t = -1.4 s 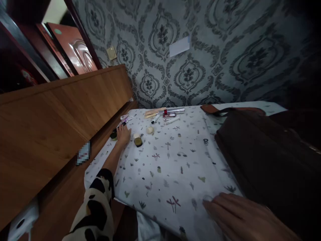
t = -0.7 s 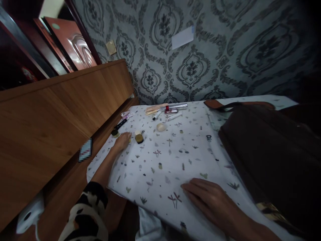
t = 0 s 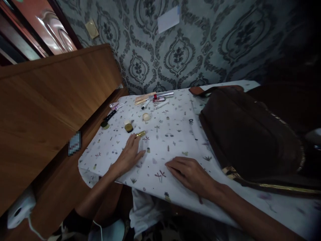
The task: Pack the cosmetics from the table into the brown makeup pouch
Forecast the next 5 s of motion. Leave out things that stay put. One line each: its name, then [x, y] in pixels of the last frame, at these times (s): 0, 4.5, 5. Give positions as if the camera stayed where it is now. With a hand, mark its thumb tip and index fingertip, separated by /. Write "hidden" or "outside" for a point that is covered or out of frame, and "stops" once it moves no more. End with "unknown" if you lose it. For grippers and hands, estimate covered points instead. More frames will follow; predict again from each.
shiny gold cosmetic tube: [140, 134] [226, 141] [320, 151]
right hand: [169, 166]/[165, 168] [274, 150]/[209, 157] unknown

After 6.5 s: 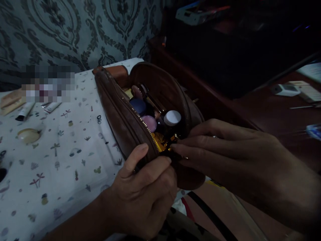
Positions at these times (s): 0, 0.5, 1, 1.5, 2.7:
shiny gold cosmetic tube: [183, 148] [170, 147] [173, 149] [180, 150] [179, 145]
left hand: [165, 185]/[172, 183] [168, 185]/[171, 181] [170, 183]/[173, 179] [174, 183]/[177, 175] [175, 174]/[184, 151]

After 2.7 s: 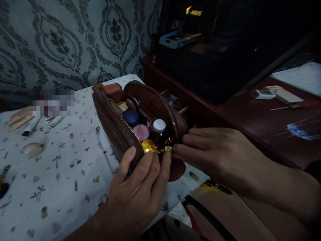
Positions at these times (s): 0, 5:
left hand: [160, 174]/[168, 154] [58, 169]/[66, 163]

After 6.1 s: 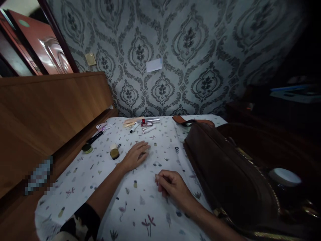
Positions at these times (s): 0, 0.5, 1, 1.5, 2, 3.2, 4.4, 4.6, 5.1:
left hand: [147, 154]/[150, 147] [143, 146]/[144, 140] [137, 136]/[137, 135] [134, 130]/[130, 128] [133, 127]/[130, 124] unknown

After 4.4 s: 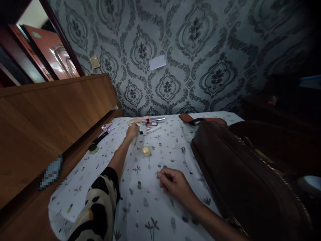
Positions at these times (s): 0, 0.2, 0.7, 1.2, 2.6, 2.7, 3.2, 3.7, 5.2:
small cream jar with yellowish lid: [118, 147] [118, 147] [122, 148] [125, 148] [137, 174] [143, 176] [160, 169] [159, 172] [168, 164]
left hand: [141, 124]/[139, 122] [129, 123]/[127, 122] [124, 143]/[125, 140] [127, 144]/[124, 147] [138, 179]/[138, 173] [144, 181]/[145, 174] [157, 170]/[153, 161] [156, 165]/[150, 166] unknown
right hand: [157, 171]/[160, 181] [157, 172]/[159, 181] [154, 173]/[159, 182] [155, 172]/[160, 183] [155, 174]/[159, 182] [155, 175]/[155, 178] [158, 166]/[157, 163] [150, 180]/[155, 167] [165, 168]/[162, 159]

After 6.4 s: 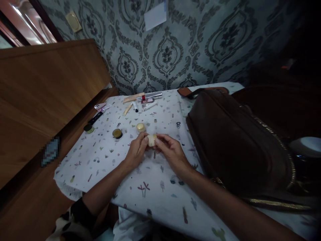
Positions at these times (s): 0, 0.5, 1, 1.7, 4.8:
small cream jar with yellowish lid: [151, 141] [153, 139] [153, 140] [239, 141] hidden
left hand: [148, 136]/[150, 141] [155, 143]/[153, 135] [151, 143]/[150, 133] [216, 148]/[215, 101] [274, 191]/[302, 178]

